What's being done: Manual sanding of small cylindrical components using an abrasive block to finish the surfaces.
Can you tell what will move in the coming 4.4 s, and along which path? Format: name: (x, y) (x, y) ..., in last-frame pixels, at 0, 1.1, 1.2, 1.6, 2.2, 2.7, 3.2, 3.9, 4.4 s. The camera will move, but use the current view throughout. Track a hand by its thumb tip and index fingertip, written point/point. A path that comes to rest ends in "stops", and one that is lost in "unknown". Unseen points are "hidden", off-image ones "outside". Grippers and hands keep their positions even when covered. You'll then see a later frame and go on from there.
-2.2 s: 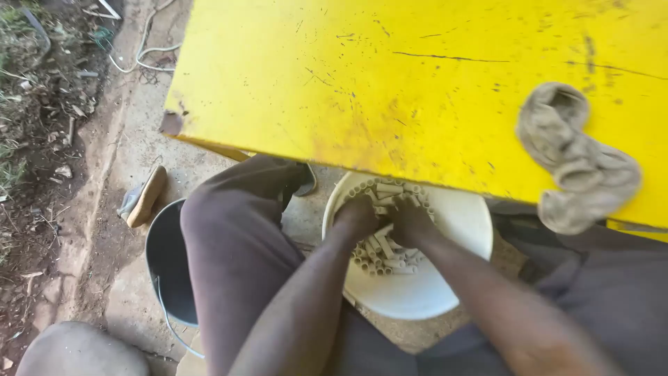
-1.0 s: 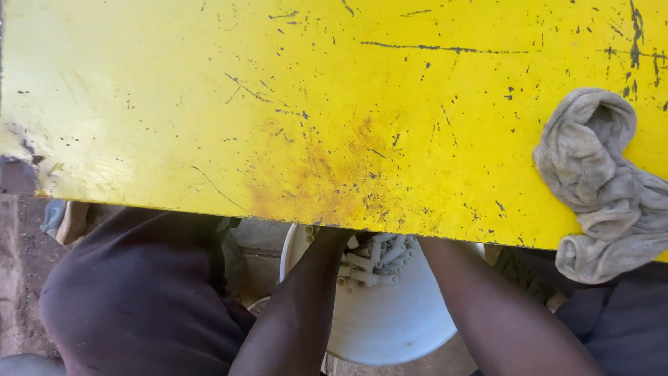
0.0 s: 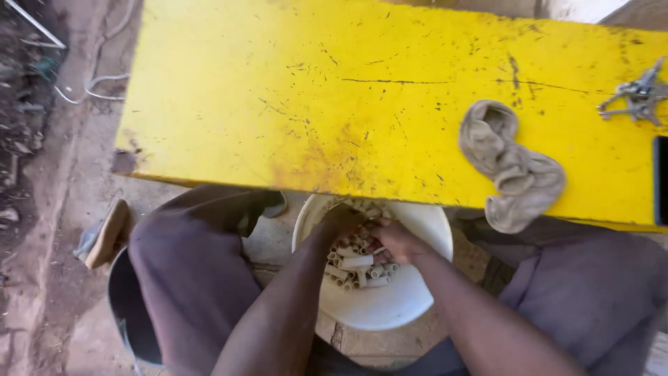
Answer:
dark red-brown abrasive block: hidden (360, 231) (373, 222) (383, 189) (377, 157) (375, 165) (379, 158) (364, 164) (376, 163)
short white plastic tube: hidden hidden hidden (413, 256) (401, 172) (381, 129) (387, 134) (379, 143) (379, 109)
left hand: (364, 224)/(363, 226) (376, 215)/(371, 204) (386, 203)/(374, 196) (380, 158)/(385, 150) (385, 145)/(379, 111) (383, 184)/(376, 156) (386, 196)/(375, 158) (377, 202)/(368, 164) (386, 197)/(371, 159)
right hand: (368, 230)/(363, 221) (351, 251)/(360, 238) (357, 253)/(367, 236) (403, 273)/(407, 254) (395, 175)/(399, 162) (371, 137)/(383, 126) (379, 139)/(392, 131) (356, 155)/(372, 150) (370, 113)/(381, 107)

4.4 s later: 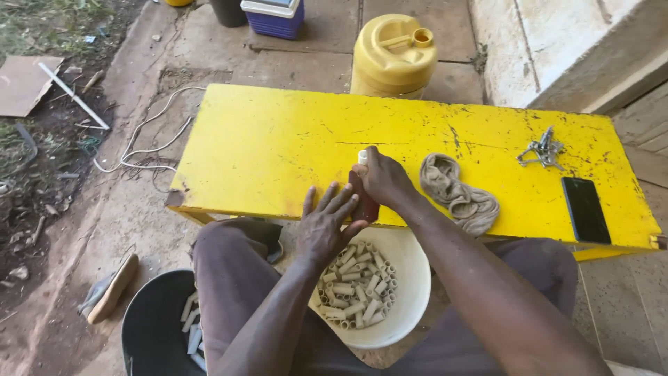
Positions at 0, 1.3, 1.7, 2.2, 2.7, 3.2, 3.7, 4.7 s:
short white plastic tube: (363, 160) (363, 172) (363, 163) (369, 195) (387, 194) (373, 205) (371, 197) (363, 168)
right hand: (357, 162)/(365, 159) (357, 179)/(366, 173) (356, 170)/(365, 163) (363, 207)/(374, 193) (389, 194)/(386, 188) (368, 210)/(374, 202) (368, 202)/(378, 193) (353, 176)/(366, 163)

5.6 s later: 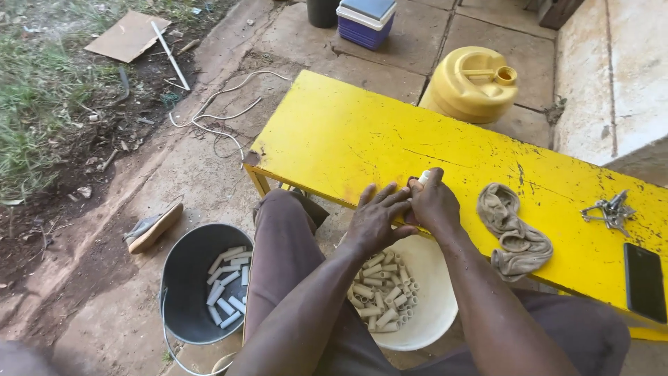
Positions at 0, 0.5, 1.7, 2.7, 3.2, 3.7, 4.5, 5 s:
short white plastic tube: (425, 178) (427, 178) (430, 213) (465, 207) (433, 208) (423, 189) (432, 228) (443, 213)
right hand: (413, 181)/(428, 177) (415, 180)/(430, 180) (417, 219)/(431, 215) (469, 194)/(459, 207) (418, 208)/(431, 201) (410, 191)/(425, 187) (428, 220)/(430, 222) (441, 214)/(442, 207)

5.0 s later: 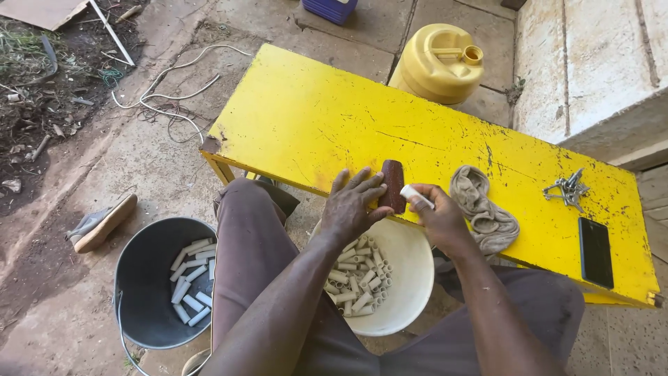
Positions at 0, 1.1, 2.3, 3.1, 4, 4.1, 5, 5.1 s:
dark red-brown abrasive block: (392, 186) (398, 197) (388, 233) (399, 253) (384, 273) (379, 257) (377, 269) (377, 248)
short white plastic tube: (416, 198) (412, 194) (402, 236) (408, 242) (391, 244) (380, 251) (391, 245) (376, 251)
left hand: (395, 208)/(389, 186) (406, 207)/(394, 181) (390, 248)/(396, 239) (424, 273)/(412, 245) (382, 259)/(395, 241) (383, 251)/(396, 241) (369, 257)/(388, 259) (366, 244)/(388, 246)
right hand: (414, 199)/(414, 191) (414, 198)/(417, 185) (408, 233)/(400, 225) (414, 237)/(405, 229) (389, 243)/(392, 241) (381, 258)/(383, 250) (389, 246)/(395, 244) (393, 251)/(399, 255)

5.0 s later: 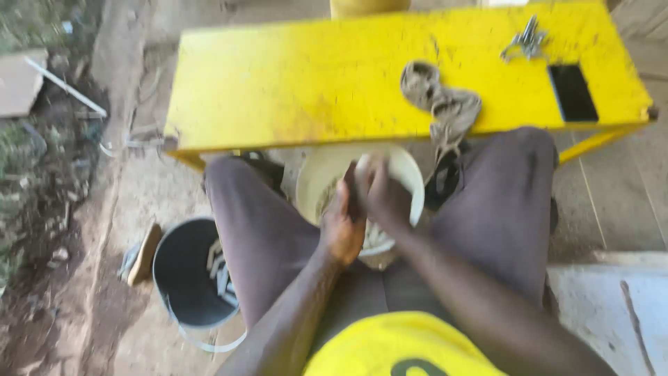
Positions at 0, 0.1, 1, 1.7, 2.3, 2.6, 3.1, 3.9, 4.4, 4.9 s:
dark red-brown abrasive block: (353, 190) (349, 173) (349, 179) (354, 185) (349, 171) (351, 182) (353, 183) (347, 178) (345, 173) (349, 184)
short white plastic tube: (363, 166) (354, 178) (360, 173) (364, 167) (353, 183) (359, 176) (360, 180) (357, 174) (351, 180) (351, 191)
left hand: (340, 181)/(361, 178) (335, 173)/(361, 168) (339, 177)/(347, 160) (367, 175)/(375, 163) (333, 177)/(355, 175) (324, 180)/(341, 171) (333, 178)/(346, 172) (341, 180)/(342, 160) (335, 171)/(353, 162) (338, 189)/(359, 186)
right hand: (360, 167)/(368, 165) (368, 171)/(379, 174) (359, 161)/(366, 159) (363, 161)/(367, 157) (354, 184)/(357, 182) (364, 166)/(371, 172) (366, 169)/(374, 164) (358, 161)/(362, 159) (350, 182)/(359, 186) (363, 145)/(369, 146)

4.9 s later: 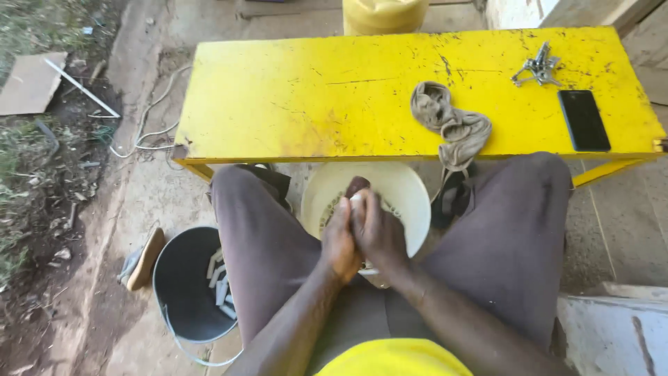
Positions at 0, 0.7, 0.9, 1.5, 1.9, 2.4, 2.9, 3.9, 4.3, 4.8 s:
short white plastic tube: (357, 200) (375, 176) (373, 180) (377, 184) (380, 186) (372, 187) (373, 185) (375, 180) (372, 184) (365, 191)
left hand: (344, 198)/(365, 195) (351, 192)/(363, 173) (349, 193)/(356, 175) (358, 194)/(368, 172) (347, 191)/(361, 173) (357, 199)/(365, 183) (362, 195)/(374, 180) (341, 206)/(359, 202) (348, 195)/(357, 178) (357, 195)/(359, 174)
right hand: (371, 154)/(377, 156) (378, 159)/(376, 160) (375, 164)/(375, 166) (380, 168)/(383, 170) (388, 172)/(384, 174) (382, 165)/(382, 173) (384, 161)/(384, 170) (388, 156)/(386, 165) (381, 163)/(374, 170) (365, 172)/(370, 171)

